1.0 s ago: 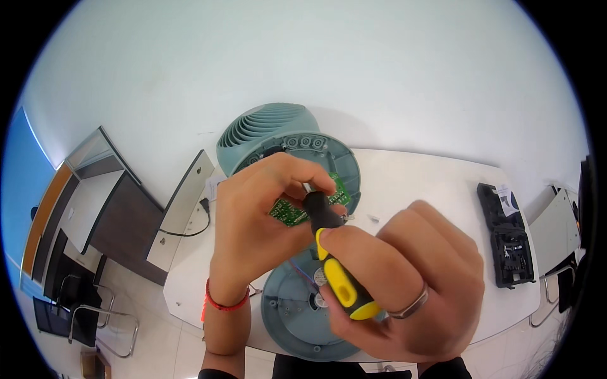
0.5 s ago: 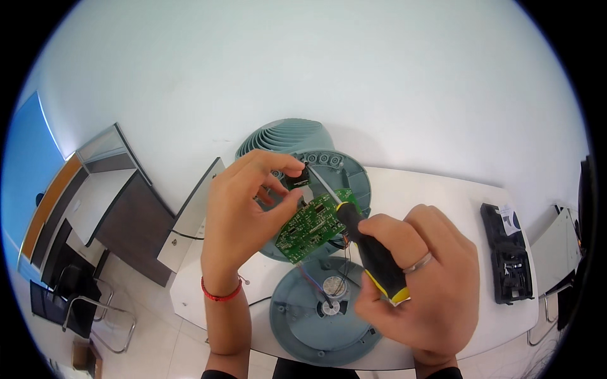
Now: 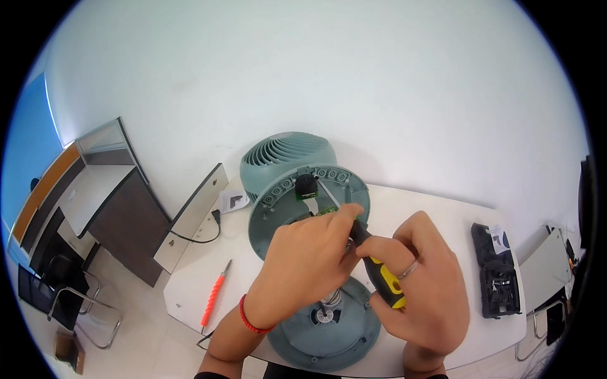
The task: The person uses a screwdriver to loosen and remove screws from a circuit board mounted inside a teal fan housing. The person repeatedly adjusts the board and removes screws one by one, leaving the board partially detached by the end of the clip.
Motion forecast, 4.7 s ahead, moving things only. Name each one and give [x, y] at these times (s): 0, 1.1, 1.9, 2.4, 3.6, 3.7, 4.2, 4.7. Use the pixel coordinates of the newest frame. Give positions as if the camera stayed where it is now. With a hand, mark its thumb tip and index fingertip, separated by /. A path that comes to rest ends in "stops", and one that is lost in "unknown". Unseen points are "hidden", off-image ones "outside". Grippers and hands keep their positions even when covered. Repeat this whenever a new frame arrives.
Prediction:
black and yellow screwdriver: [364, 243] [454, 257] [512, 247] [454, 255] [344, 259] [341, 260] [341, 263] [343, 253]
left hand: [344, 250]/[359, 208] [341, 229]/[346, 218] [393, 313]/[406, 303] [381, 277]/[385, 219] [335, 275]/[333, 216] [334, 276]/[332, 216] [331, 276]/[336, 215] [333, 268]/[334, 212]
right hand: [382, 285]/[371, 252] [479, 295]/[491, 249] [517, 286]/[531, 240] [446, 302]/[457, 274] [354, 306]/[347, 262] [349, 307]/[347, 265] [345, 309]/[345, 266] [348, 306]/[359, 260]

